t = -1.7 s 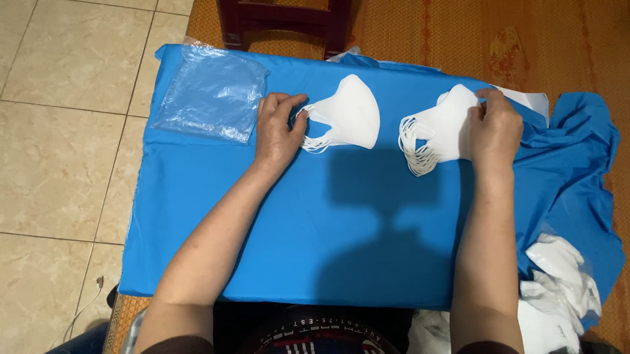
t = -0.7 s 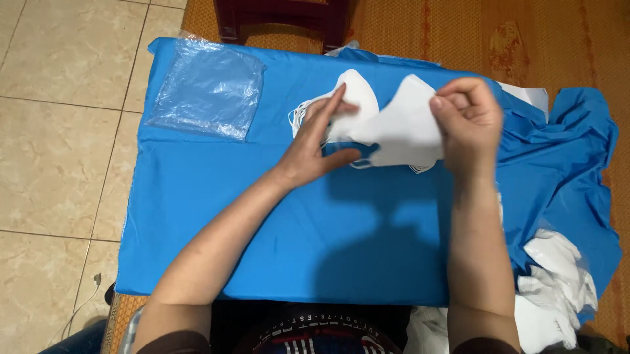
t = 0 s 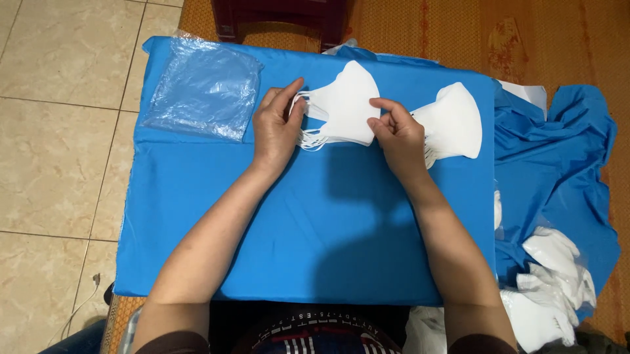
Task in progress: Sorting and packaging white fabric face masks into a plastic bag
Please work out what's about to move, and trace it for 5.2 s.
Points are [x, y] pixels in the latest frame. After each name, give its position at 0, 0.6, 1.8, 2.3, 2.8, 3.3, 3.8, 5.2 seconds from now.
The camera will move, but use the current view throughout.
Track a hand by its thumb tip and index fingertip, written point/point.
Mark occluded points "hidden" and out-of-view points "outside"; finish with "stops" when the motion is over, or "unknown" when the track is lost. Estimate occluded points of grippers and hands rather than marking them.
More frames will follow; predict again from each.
white fabric face mask: [452, 123] [452, 123] [447, 116] [448, 115] [450, 113] [387, 111] [350, 99] [343, 123]
stack of white face masks: [345, 112] [345, 112] [345, 112] [345, 112] [345, 112] [345, 112] [345, 112] [343, 125]
left hand: [301, 102]/[301, 79] [299, 113]/[304, 98] [299, 128]/[301, 106] [298, 127]/[302, 107] [298, 127]/[303, 108] [310, 134]/[301, 90] [292, 117]/[277, 86] [298, 137]/[304, 114]
right hand: [372, 119]/[374, 101] [368, 119]/[365, 106] [457, 130]/[484, 118] [455, 131]/[484, 113] [461, 128]/[481, 120] [423, 125]/[419, 119] [382, 108]/[390, 91] [381, 134]/[389, 117]

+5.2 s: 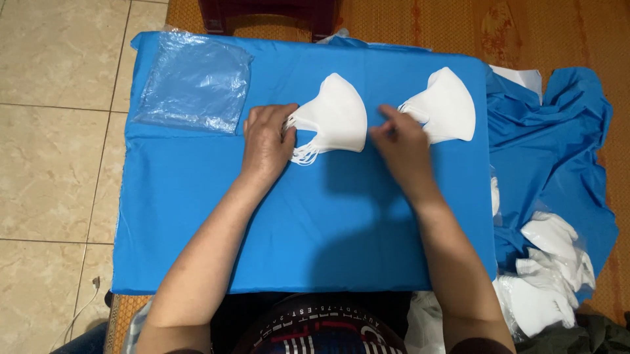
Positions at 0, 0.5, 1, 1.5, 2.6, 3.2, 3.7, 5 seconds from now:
white fabric face mask: [446, 107] [441, 107] [444, 105] [442, 105] [346, 117] [336, 125] stops
white fabric face mask: hidden hidden hidden hidden [441, 106] [441, 106] [441, 106] [455, 95]
left hand: [291, 131]/[296, 107] [296, 131]/[302, 109] [299, 128]/[301, 109] [297, 125]/[300, 110] [302, 122]/[300, 96] [294, 130]/[295, 110] [300, 128]/[297, 110] [298, 119]/[293, 101]
right hand: [375, 125]/[383, 107] [454, 117]/[477, 106] [461, 117]/[480, 100] [463, 118]/[477, 107] [381, 128]/[386, 110] [363, 139]/[356, 124] [440, 114]/[451, 94] [483, 104]/[488, 106]

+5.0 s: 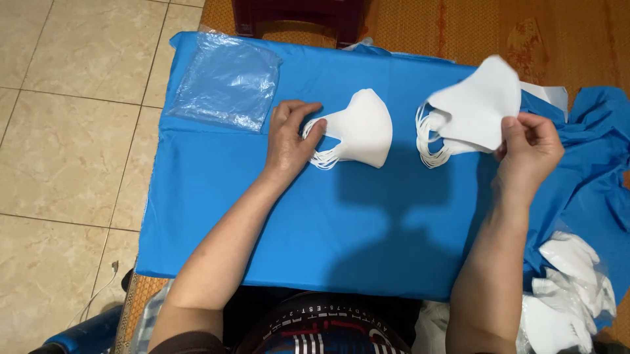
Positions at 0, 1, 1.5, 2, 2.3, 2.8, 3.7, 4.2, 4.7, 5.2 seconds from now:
white fabric face mask: [479, 106] [362, 126] [360, 127] [360, 128] [360, 128] [360, 128] hidden hidden hidden hidden
white fabric face mask: hidden [468, 119] [468, 119] [468, 119] [464, 118] [462, 117] [387, 121] [362, 127] stops
left hand: [322, 121]/[319, 104] [314, 126]/[322, 107] [314, 132]/[320, 113] [321, 126]/[319, 106] [321, 125]/[319, 105] [320, 124]/[318, 105] [339, 139]/[331, 97] [311, 129]/[322, 107] [315, 136]/[320, 114] [324, 126]/[317, 107]
right hand: [507, 117]/[512, 119] [389, 139]/[388, 121] [385, 143]/[377, 130] [479, 126]/[507, 105] [477, 129]/[497, 117] [479, 130]/[492, 122] [408, 137]/[417, 121] [386, 143]/[392, 116] [387, 144]/[382, 130] [476, 128]/[502, 110]

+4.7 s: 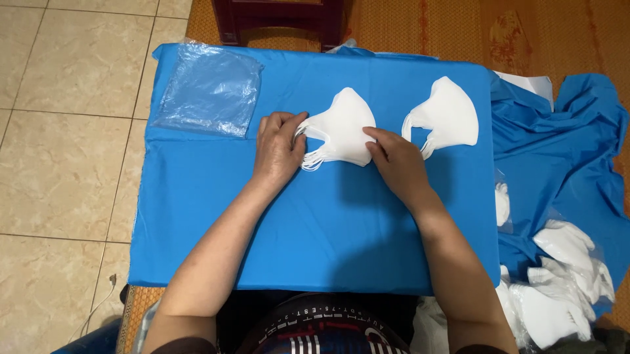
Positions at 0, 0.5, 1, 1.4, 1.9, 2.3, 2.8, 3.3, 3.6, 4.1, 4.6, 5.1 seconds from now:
white fabric face mask: [449, 114] [449, 114] [445, 113] [446, 113] [446, 113] [451, 108] [432, 100] [449, 109] [445, 117] [444, 115] [406, 125] [362, 119]
left hand: [301, 138]/[305, 116] [309, 128]/[301, 109] [307, 126]/[300, 108] [307, 126]/[301, 107] [306, 127]/[300, 107] [307, 126]/[300, 107] [314, 130]/[312, 110] [316, 134]/[316, 113] [315, 134]/[315, 114] [317, 132]/[318, 114] [333, 151]/[327, 108] [301, 124]/[297, 95]
right hand: [372, 142]/[366, 129] [459, 121]/[484, 102] [456, 123]/[480, 112] [454, 127]/[480, 113] [476, 123]/[479, 119] [483, 113]/[488, 110] [465, 113]/[482, 95] [481, 119]/[482, 98] [467, 125]/[477, 112] [451, 126]/[462, 125] [424, 127]/[439, 128] [384, 130]/[387, 125]

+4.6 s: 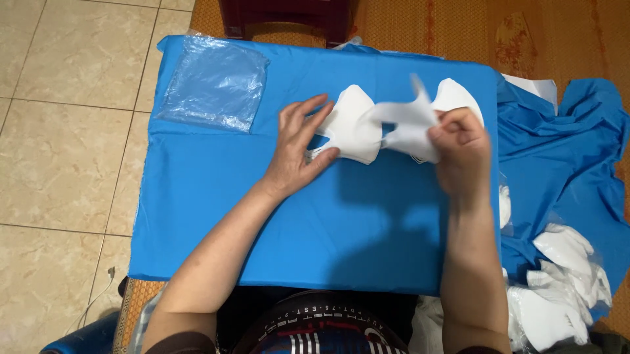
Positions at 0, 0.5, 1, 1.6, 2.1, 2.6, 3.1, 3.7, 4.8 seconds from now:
white fabric face mask: [412, 124] [368, 117] [352, 124] [350, 126] [350, 126] [350, 126] [350, 126] hidden hidden
white fabric face mask: [457, 99] [457, 99] [457, 99] [457, 99] [457, 99] [449, 116] [454, 110] [365, 119] [349, 125]
left hand: [339, 148]/[333, 104] [306, 121]/[303, 91] [301, 130]/[309, 110] [309, 133]/[308, 110] [311, 124]/[307, 106] [309, 123]/[307, 107] [309, 123]/[307, 106] [330, 139]/[320, 99] [305, 134]/[309, 113]
right hand: [430, 126]/[445, 127] [390, 128]/[392, 123] [377, 130]/[375, 123] [414, 117]/[414, 110] [468, 130]/[493, 116] [467, 130]/[480, 116] [479, 123]/[485, 121] [383, 135]/[408, 93] [366, 135]/[366, 120]

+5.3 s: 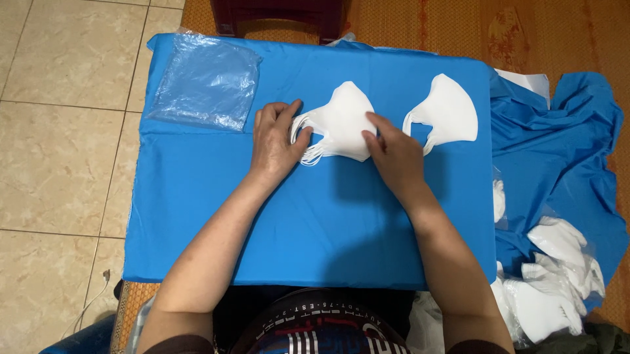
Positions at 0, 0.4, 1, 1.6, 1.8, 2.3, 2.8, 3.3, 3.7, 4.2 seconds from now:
white fabric face mask: [448, 110] [448, 110] [442, 110] [443, 108] [443, 108] [445, 107] [434, 97] [359, 114] [346, 119] [342, 122]
left hand: [307, 131]/[298, 104] [296, 110]/[291, 95] [282, 101]/[292, 99] [282, 102]/[293, 99] [283, 102]/[292, 99] [285, 103]/[292, 101] [288, 108]/[293, 99] [321, 133]/[305, 89] [299, 119]/[299, 90] [300, 131]/[303, 106]
right hand: [367, 132]/[370, 114] [447, 112]/[461, 95] [458, 121]/[476, 112] [460, 119]/[471, 116] [465, 118]/[483, 99] [463, 121]/[481, 102] [463, 107]/[465, 105] [388, 123]/[393, 103] [374, 124]/[375, 104] [366, 128]/[358, 116]

